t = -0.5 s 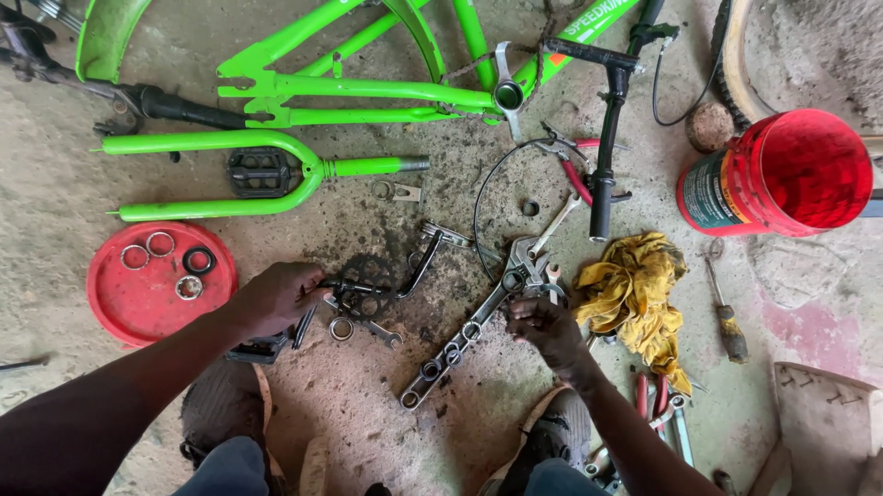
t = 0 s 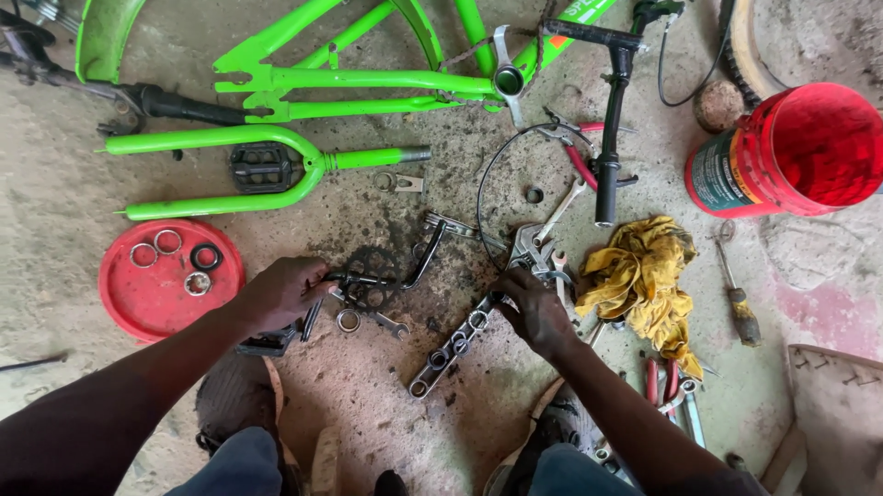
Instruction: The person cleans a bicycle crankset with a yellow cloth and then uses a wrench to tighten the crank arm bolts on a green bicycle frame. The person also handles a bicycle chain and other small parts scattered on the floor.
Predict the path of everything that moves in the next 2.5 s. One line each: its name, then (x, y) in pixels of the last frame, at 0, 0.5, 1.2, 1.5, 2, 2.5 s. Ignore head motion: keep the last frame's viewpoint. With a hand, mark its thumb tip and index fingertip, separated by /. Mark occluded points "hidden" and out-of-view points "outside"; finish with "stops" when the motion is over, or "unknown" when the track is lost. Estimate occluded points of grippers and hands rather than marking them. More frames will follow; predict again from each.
yellow cloth: (640, 280) (640, 280) (640, 280) (640, 280) (648, 260) outside
left hand: (328, 280)/(324, 278) (327, 281)/(325, 276) (331, 281)/(325, 284) (329, 292)/(318, 288) (383, 241)/(395, 225) (428, 245)/(426, 251)
right hand: (494, 304)/(489, 288) (461, 355)/(453, 336) (467, 343)/(462, 346) (463, 338)/(460, 333) (612, 289)/(668, 240) outside

